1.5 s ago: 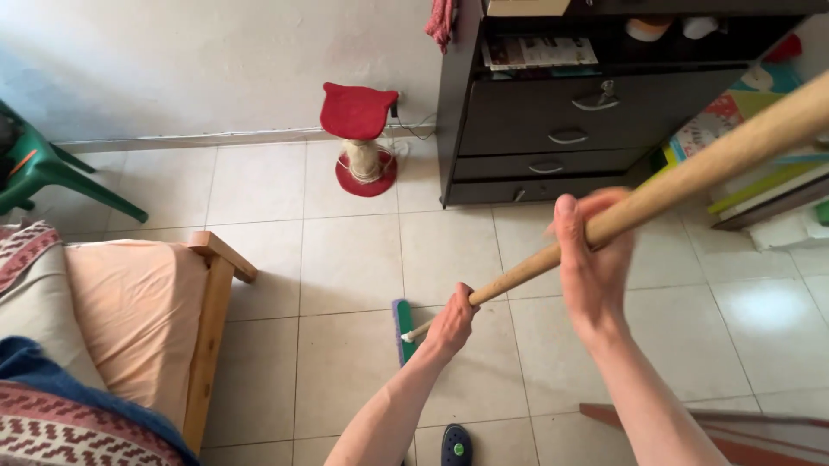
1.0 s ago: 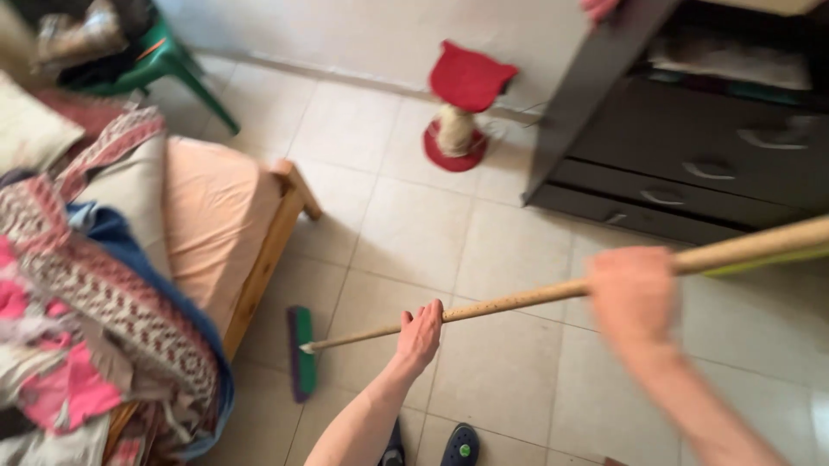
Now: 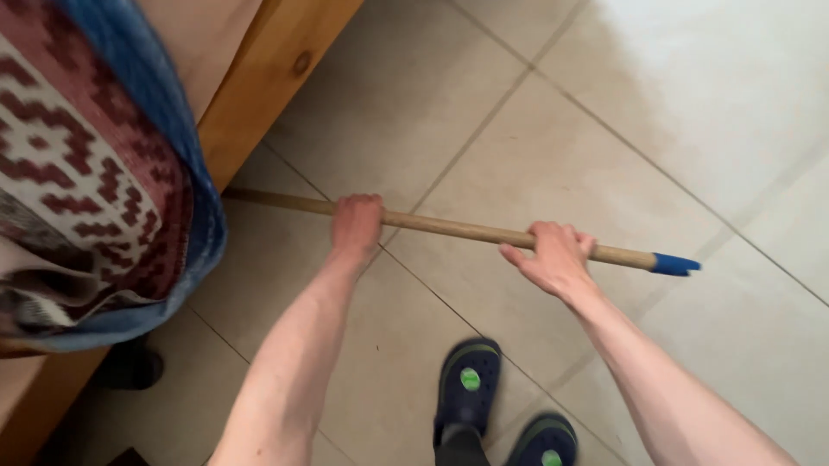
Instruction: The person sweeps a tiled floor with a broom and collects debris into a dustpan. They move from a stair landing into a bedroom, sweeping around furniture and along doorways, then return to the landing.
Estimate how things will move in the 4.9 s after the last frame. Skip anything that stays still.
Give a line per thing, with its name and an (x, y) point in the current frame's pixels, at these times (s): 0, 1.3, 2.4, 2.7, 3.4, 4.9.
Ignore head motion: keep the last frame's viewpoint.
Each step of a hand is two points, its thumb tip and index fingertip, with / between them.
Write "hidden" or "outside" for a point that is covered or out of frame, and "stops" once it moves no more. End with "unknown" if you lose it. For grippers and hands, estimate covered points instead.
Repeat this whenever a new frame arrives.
wooden-handled broom with green head: (427, 225) (583, 203) hidden hidden hidden hidden
left hand: (372, 214)/(372, 215) (555, 163)/(555, 153) unknown
right hand: (508, 250)/(530, 242) (675, 315)/(673, 336) unknown

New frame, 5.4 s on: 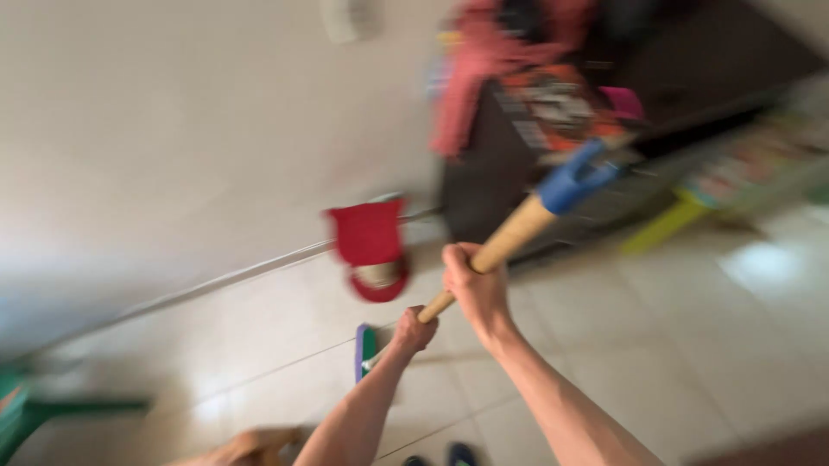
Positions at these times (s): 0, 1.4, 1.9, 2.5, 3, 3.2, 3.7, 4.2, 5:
wooden-handled broom with green head: (438, 306) (150, 321) (55, 371) (171, 320) (318, 258) (356, 254) (451, 294) (620, 314) (500, 164)
left hand: (440, 317)/(429, 307) (202, 318)/(201, 321) (106, 387)/(99, 385) (213, 341)/(211, 344) (337, 269)/(330, 274) (379, 272)/(367, 259) (456, 309)/(452, 309) (566, 351)/(553, 353) (483, 211)/(474, 205)
right hand: (449, 256)/(453, 282) (14, 304)/(71, 309) outside (84, 264)/(103, 280) (295, 209)/(300, 234) (348, 203)/(346, 227) (468, 241)/(461, 262) (623, 282)/(623, 317) (493, 104)/(488, 123)

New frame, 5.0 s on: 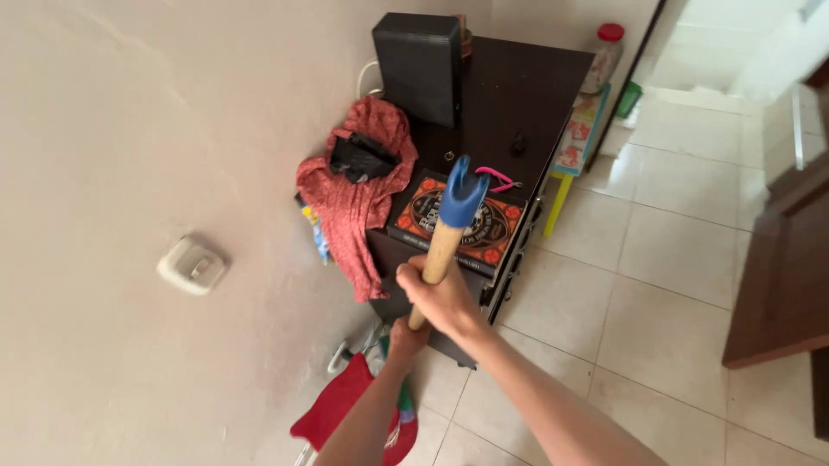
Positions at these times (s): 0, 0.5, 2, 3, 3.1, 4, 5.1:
wooden-handled broom with green head: (427, 291) (462, 281) (588, 449) (780, 429) (801, 400) outside outside
left hand: (435, 325)/(422, 322) (460, 336)/(442, 335) (556, 447)/(547, 452) (714, 447)/(701, 454) (754, 443)/(738, 448) outside outside
right hand: (401, 277)/(411, 298) (449, 262)/(460, 286) (640, 423)/outside outside outside outside outside

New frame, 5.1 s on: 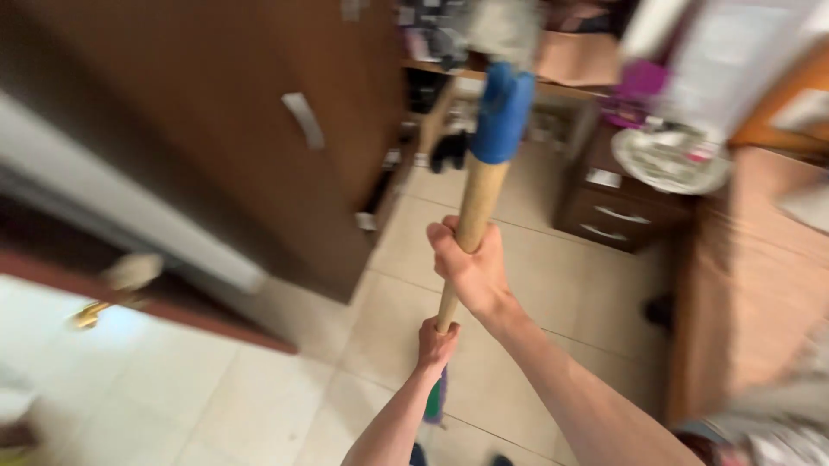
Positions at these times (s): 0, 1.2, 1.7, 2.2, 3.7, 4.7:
wooden-handled broom with green head: (448, 307) (522, 222) (571, 191) (367, 241) (563, 50) (402, 119)
left hand: (456, 328)/(454, 332) (515, 262)/(515, 262) (571, 233)/(568, 238) (383, 280)/(378, 280) (565, 107)/(559, 107) (425, 150)/(417, 155)
right hand: (434, 232)/(449, 263) (528, 120)/(543, 148) (564, 99)/(589, 115) (334, 170)/(342, 172) outside (358, 52)/(376, 48)

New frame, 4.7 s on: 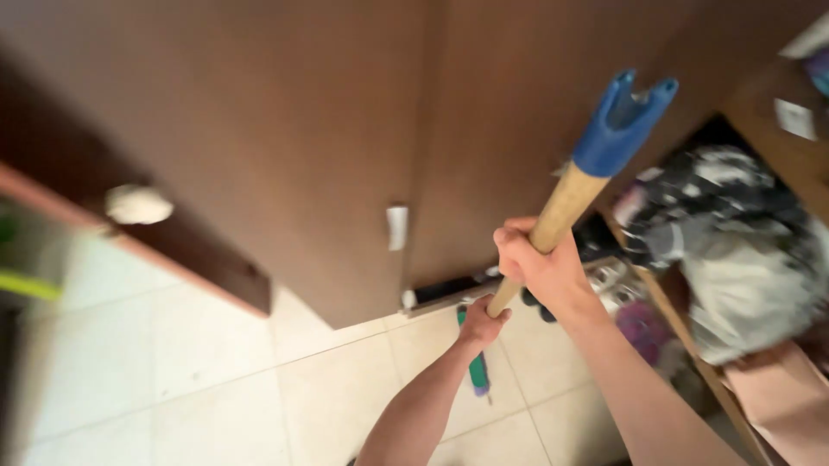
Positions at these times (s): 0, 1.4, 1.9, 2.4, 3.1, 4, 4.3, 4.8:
wooden-handled broom with green head: (505, 293) (143, 349) outside outside (26, 212) outside outside outside
left hand: (512, 313)/(503, 304) (208, 352)/(195, 356) outside outside (131, 237)/(124, 245) outside outside (40, 300)/(41, 307)
right hand: (499, 238)/(519, 258) outside outside outside outside outside outside outside

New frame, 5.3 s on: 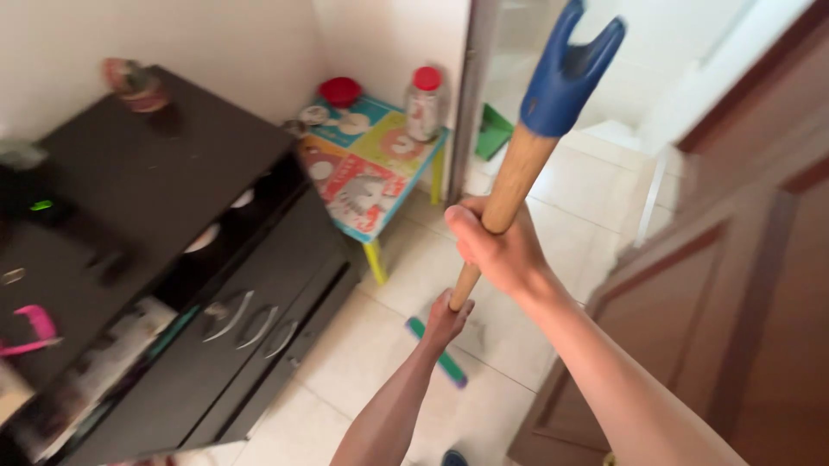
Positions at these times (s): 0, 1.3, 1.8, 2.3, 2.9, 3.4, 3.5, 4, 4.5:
wooden-handled broom with green head: (465, 283) (420, 269) (549, 242) (557, 190) (512, 218) (514, 229) (542, 223) (648, 197) (526, 178)
left hand: (475, 305)/(459, 305) (409, 305)/(398, 302) (516, 279)/(508, 279) (525, 238)/(516, 234) (460, 243)/(461, 238) (460, 249)/(461, 244) (484, 247)/(485, 243) (597, 239)/(599, 234) (484, 212)/(486, 206)
right hand: (447, 220)/(473, 262) (440, 191)/(446, 213) (612, 152)/(609, 174) (630, 85)/(621, 105) (584, 160)/(574, 177) (584, 172)/(577, 184) (617, 162)/(611, 169) (746, 106)/(750, 107) (597, 113)/(589, 119)

